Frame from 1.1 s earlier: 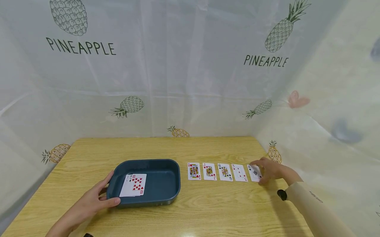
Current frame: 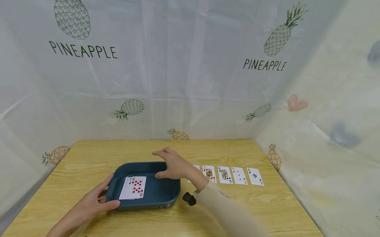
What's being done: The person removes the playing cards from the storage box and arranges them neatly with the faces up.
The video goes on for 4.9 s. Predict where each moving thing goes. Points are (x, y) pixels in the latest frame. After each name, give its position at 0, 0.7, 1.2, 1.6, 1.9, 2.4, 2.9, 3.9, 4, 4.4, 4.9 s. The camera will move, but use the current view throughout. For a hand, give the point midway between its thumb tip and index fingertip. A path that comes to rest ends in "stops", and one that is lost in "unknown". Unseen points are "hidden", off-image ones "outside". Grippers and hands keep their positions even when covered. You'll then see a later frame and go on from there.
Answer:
ten of hearts card: (136, 187) (136, 187) (136, 187) (136, 187) (137, 186) (141, 182) (157, 174) (196, 190) (196, 192) (196, 196) (195, 197)
right hand: (153, 166) (133, 187) (134, 189) (135, 191) (136, 190) (140, 186) (155, 176) (196, 194) (196, 196) (196, 201) (195, 201)

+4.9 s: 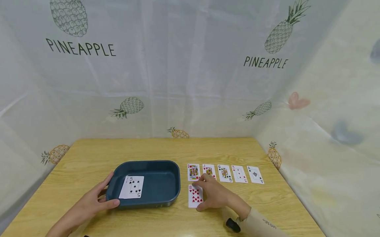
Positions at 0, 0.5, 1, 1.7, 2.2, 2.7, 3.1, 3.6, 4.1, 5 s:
five of spades card: (134, 187) (134, 187) (134, 187) (134, 187) (134, 187) (135, 186) (140, 181) (174, 172) (205, 188) (212, 197)
right hand: (196, 200) (195, 199) (173, 176) (131, 190) (133, 191) (135, 189) (141, 184) (175, 174) (207, 190) (214, 200)

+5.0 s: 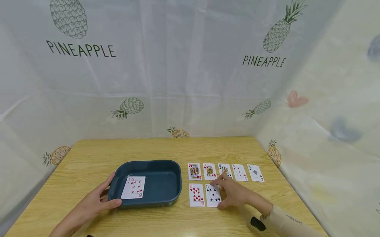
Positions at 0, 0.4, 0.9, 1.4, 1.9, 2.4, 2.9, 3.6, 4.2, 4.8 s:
six of diamonds card: (135, 187) (135, 187) (135, 187) (135, 187) (135, 187) (134, 188) (134, 188) (137, 186) (160, 172) (209, 173)
right hand: (215, 199) (216, 199) (216, 196) (175, 181) (136, 184) (132, 190) (134, 190) (137, 189) (160, 175) (210, 176)

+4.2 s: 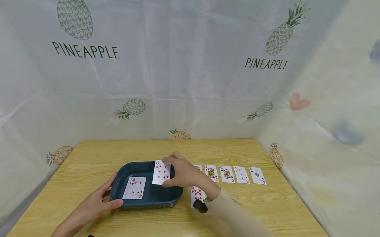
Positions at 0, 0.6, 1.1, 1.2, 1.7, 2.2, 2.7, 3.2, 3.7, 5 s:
six of diamonds card: (161, 172) (210, 175) (232, 191) (232, 193) (232, 197) stops
right hand: (161, 175) (211, 178) (234, 194) (234, 196) (234, 200) (234, 199) (200, 179) (155, 178) (137, 188) (141, 188)

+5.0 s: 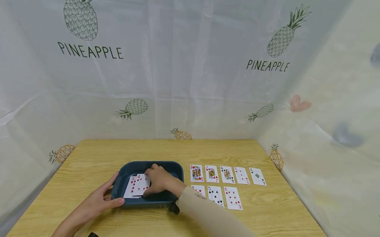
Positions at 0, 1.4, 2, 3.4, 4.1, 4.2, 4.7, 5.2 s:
four of diamonds card: (141, 185) (228, 183) (250, 197) stops
right hand: (143, 187) (231, 186) (253, 201) (168, 180) (134, 188) (133, 189) (135, 190) (136, 191)

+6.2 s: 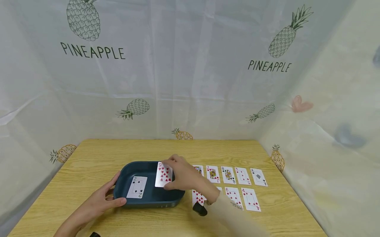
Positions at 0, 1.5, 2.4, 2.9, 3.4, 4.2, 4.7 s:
nine of hearts card: (164, 174) (267, 197) (267, 201) stops
right hand: (162, 177) (269, 202) (249, 182) (183, 172) (141, 186) (131, 191) (131, 192)

